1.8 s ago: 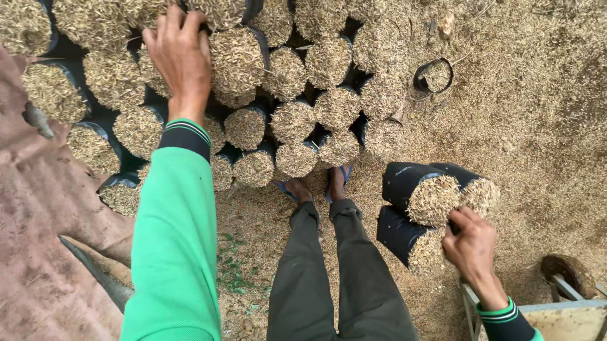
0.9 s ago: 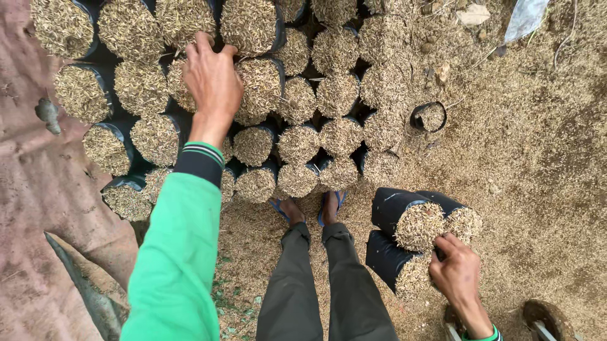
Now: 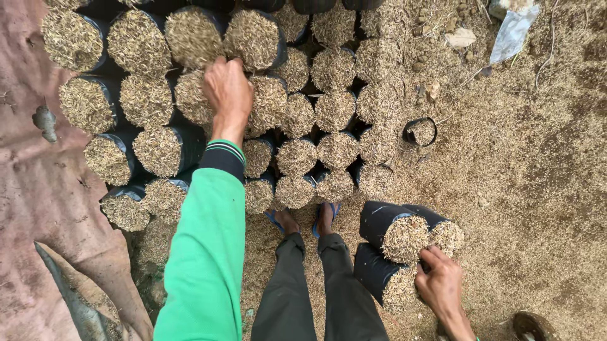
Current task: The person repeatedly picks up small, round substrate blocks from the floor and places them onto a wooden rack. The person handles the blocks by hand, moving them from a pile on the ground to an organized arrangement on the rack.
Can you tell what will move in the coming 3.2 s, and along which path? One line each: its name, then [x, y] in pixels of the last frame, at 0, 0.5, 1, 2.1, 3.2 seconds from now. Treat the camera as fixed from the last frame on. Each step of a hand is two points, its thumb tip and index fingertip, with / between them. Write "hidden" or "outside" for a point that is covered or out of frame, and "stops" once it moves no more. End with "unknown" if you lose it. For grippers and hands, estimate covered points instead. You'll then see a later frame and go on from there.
bunch of husk-filled black bags: [408, 250] [405, 249] [428, 277] outside outside
bunch of husk-filled black bags: [228, 71] [233, 73] [281, 183] outside outside
left hand: [229, 78]/[235, 69] [226, 73]/[237, 73] [270, 193]/[288, 176] outside outside
right hand: [426, 266]/[421, 255] [424, 267]/[420, 257] [447, 293]/[443, 291] outside outside

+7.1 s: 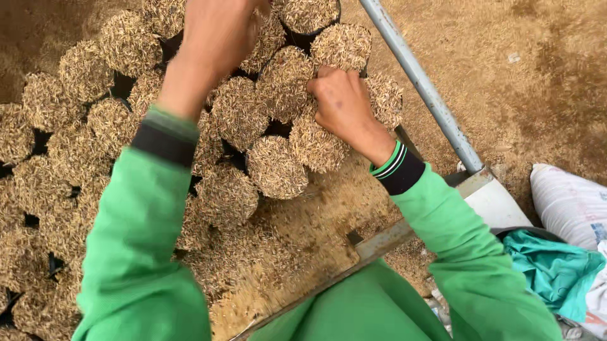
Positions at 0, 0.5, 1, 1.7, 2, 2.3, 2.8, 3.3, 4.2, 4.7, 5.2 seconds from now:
bunch of husk-filled black bags: [332, 95] [339, 93] [332, 94] [315, 114] [315, 114] hidden hidden hidden hidden hidden hidden
right hand: [336, 96]/[318, 93] [352, 100]/[329, 86] [361, 150]/[402, 109] [369, 206]/[380, 176] outside outside outside outside outside outside outside

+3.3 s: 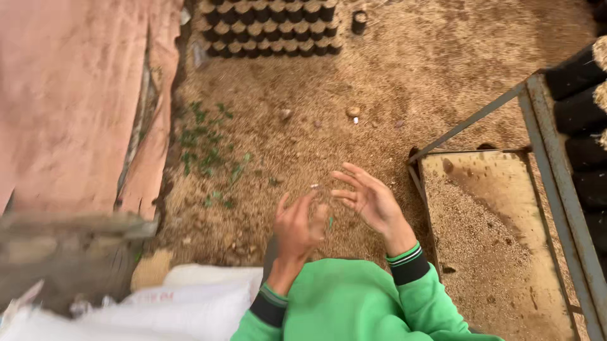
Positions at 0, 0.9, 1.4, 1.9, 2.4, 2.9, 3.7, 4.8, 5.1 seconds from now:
left hand: [321, 209]/[316, 196] outside/[222, 6] outside outside outside outside outside outside outside
right hand: [356, 179]/[343, 169] [294, 0]/[290, 5] outside outside outside outside outside outside outside

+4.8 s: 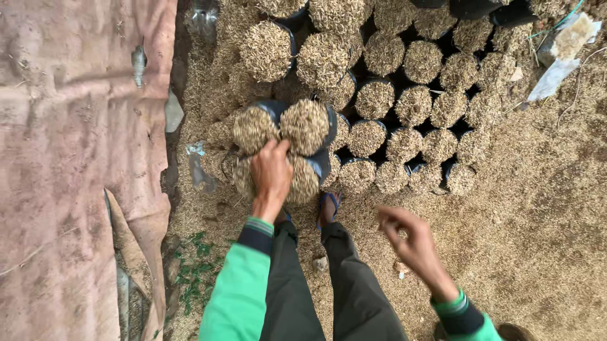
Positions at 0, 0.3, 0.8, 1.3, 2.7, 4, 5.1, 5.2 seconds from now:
bunch of husk-filled black bags: [282, 150] [271, 212] [253, 238] [246, 230] [253, 253] outside outside outside
bunch of husk-filled black bags: [302, 33] [302, 33] [291, 34] [293, 30] [326, 58] outside outside outside
left hand: [277, 156]/[285, 142] [265, 221]/[270, 206] [250, 250]/[254, 235] [243, 245]/[247, 230] [249, 266]/[252, 251] outside outside outside
right hand: [382, 223]/[374, 209] [327, 97]/[332, 101] [307, 27]/[295, 33] [321, 29]/[297, 29] [321, 74]/[323, 74] outside outside outside

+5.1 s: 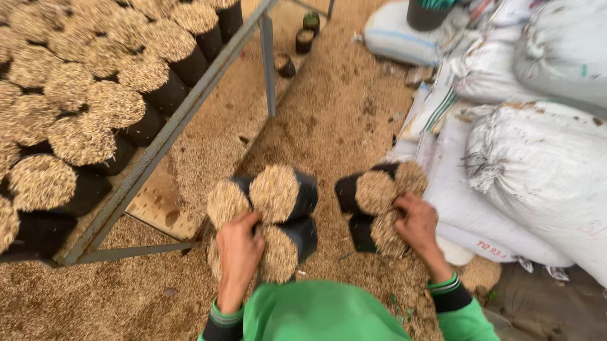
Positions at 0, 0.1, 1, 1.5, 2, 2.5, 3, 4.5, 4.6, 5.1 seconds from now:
bunch of husk-filled black bags: [261, 225] [256, 186] outside outside outside outside outside outside outside outside
bunch of husk-filled black bags: [389, 208] [387, 185] outside outside outside outside outside outside stops
left hand: [258, 229]/[260, 219] [252, 185]/[257, 174] outside outside outside outside outside outside outside outside
right hand: [405, 216]/[396, 211] [405, 190]/[397, 186] outside outside outside outside outside outside outside outside

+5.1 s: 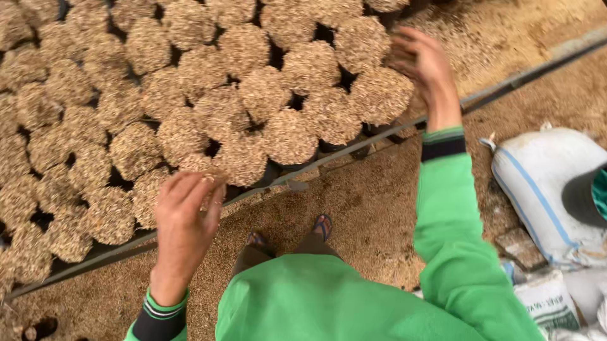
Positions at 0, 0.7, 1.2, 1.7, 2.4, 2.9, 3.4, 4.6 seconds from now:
left hand: [224, 186]/[223, 176] [114, 314]/[115, 308] outside outside outside outside outside outside
right hand: [409, 41]/[401, 26] [156, 317]/[152, 311] outside outside outside outside outside outside

